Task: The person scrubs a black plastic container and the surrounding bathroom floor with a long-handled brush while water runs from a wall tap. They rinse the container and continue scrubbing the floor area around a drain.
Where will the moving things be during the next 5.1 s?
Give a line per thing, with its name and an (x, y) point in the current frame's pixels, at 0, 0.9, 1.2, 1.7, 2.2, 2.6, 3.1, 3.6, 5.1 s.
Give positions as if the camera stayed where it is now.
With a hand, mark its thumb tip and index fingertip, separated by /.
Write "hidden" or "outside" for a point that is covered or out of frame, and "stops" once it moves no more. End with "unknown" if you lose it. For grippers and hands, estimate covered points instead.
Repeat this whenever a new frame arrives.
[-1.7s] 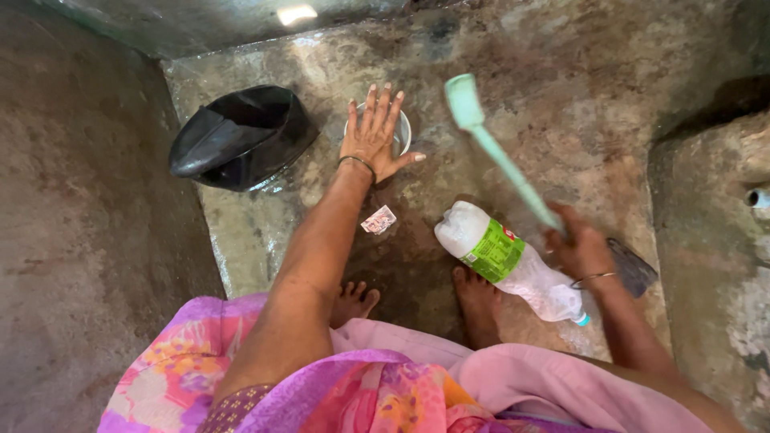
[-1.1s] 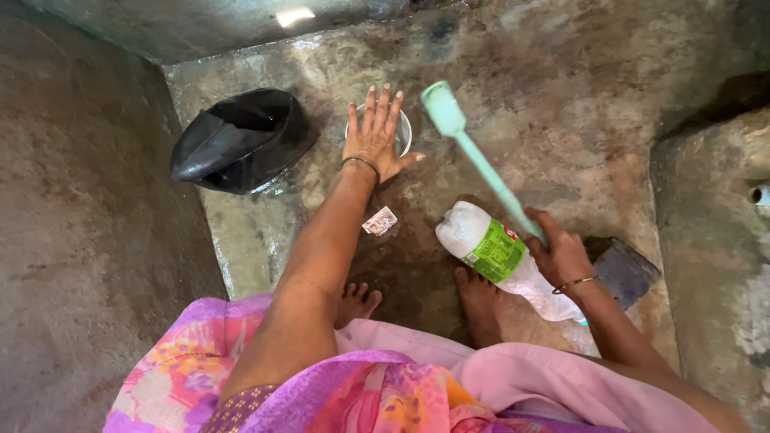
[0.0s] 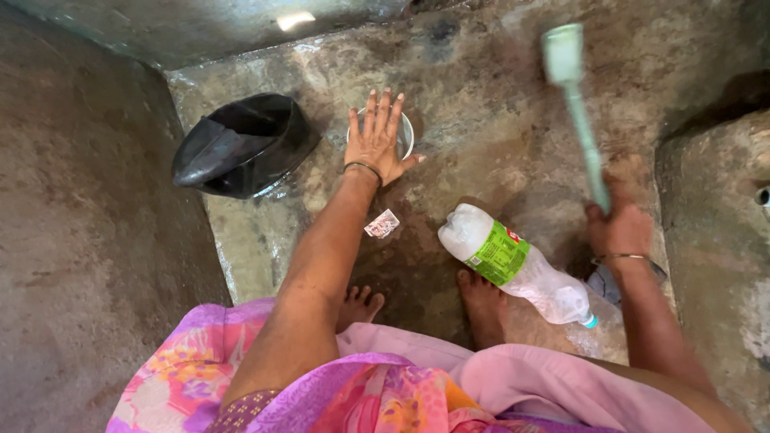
mint green long-handled brush: (580, 120) (623, 108) (473, 137) (592, 94) (486, 123) (536, 103) (528, 97) (447, 117) (523, 77)
right hand: (587, 204)/(604, 172) (598, 198)/(626, 164) (513, 229)/(513, 194) (584, 186)/(603, 152) (531, 205)/(536, 169) (546, 195)/(561, 159) (554, 181)/(565, 147) (501, 199)/(500, 162) (534, 172)/(550, 137)

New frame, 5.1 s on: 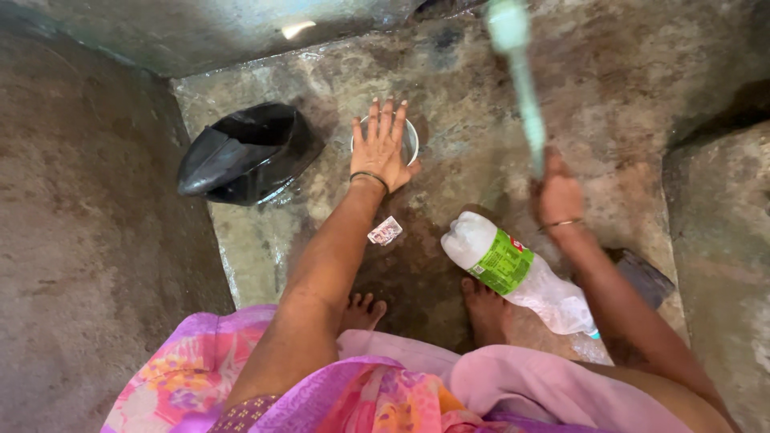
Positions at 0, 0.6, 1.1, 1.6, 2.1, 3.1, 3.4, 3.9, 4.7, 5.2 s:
mint green long-handled brush: (523, 84) (569, 89) (468, 147) (564, 95) (450, 71) (443, 81) (445, 71) (503, 54) (569, 34) (484, 64)
small round steel bowl: (385, 142) (384, 142) (388, 153) (394, 173) (403, 178) stops
left hand: (417, 167)/(401, 99) (417, 166)/(401, 100) (419, 181)/(399, 114) (425, 197)/(400, 133) (441, 194)/(407, 141) (441, 187)/(410, 143) stops
right hand: (535, 179)/(551, 145) (582, 185)/(598, 155) (528, 219)/(528, 189) (599, 155)/(607, 130) (519, 102)/(511, 82) (514, 128)/(506, 99) (527, 110)/(518, 86) (542, 116)/(547, 91) (597, 102)/(608, 79) (544, 119)/(546, 96)

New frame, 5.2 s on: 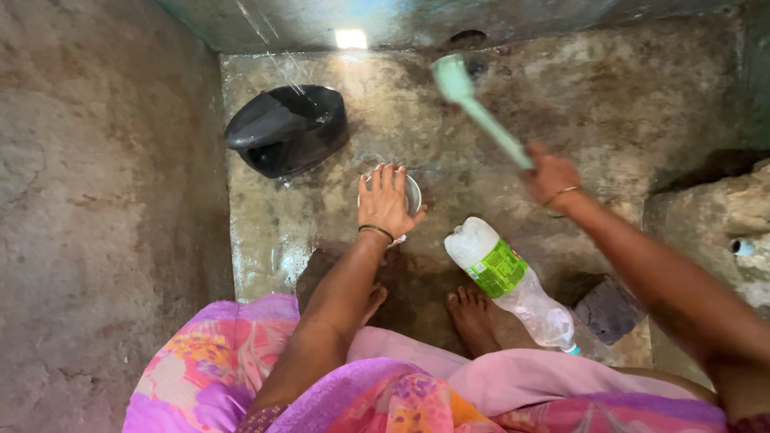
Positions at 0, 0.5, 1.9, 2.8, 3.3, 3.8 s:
mint green long-handled brush: (479, 113) (453, 123) (512, 114) (472, 129) (537, 102) (429, 108)
right hand: (524, 171)/(529, 152) (496, 186)/(496, 175) (532, 182)/(543, 163) (504, 196)/(509, 174) (543, 167)/(559, 144) (457, 175)/(462, 156)

